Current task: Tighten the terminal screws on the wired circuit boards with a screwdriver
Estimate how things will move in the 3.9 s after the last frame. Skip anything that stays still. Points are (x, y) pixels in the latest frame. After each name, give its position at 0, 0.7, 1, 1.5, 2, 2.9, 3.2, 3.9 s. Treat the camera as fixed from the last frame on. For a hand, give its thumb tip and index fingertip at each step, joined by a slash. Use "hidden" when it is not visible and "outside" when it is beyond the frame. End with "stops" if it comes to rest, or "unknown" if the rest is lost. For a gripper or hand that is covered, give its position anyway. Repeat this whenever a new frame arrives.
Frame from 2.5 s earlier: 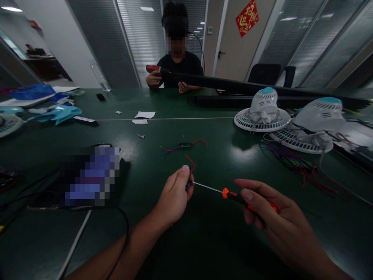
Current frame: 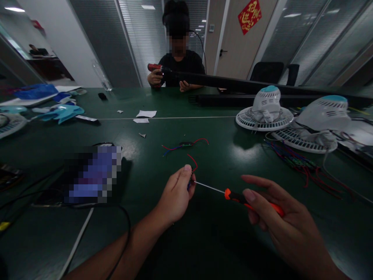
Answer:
right hand: (244, 189)/(238, 180) (251, 185)/(236, 184) (245, 188)/(234, 184) (243, 191)/(240, 181) (252, 183)/(237, 182) (247, 186)/(238, 180) (243, 187)/(235, 180) (241, 190)/(239, 179)

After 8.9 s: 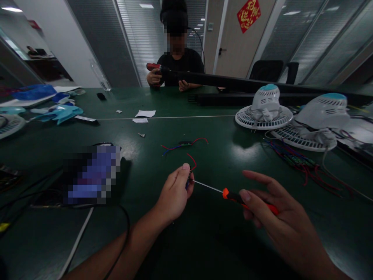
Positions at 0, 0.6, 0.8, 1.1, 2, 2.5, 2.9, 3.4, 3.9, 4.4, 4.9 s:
right hand: (241, 188)/(239, 175) (245, 185)/(234, 180) (242, 190)/(235, 180) (241, 189)/(238, 176) (240, 188)/(238, 175) (241, 189)/(240, 175) (248, 184)/(237, 177) (242, 189)/(240, 175) stops

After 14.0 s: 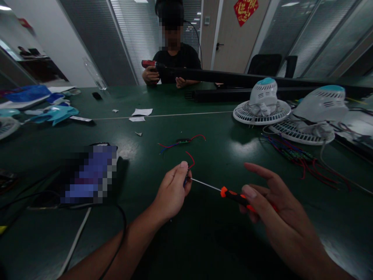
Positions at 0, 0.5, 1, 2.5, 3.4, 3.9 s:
right hand: (245, 184)/(241, 167) (244, 186)/(246, 162) (241, 189)/(248, 163) (239, 189)/(246, 164) (245, 185)/(241, 169) (242, 189)/(248, 165)

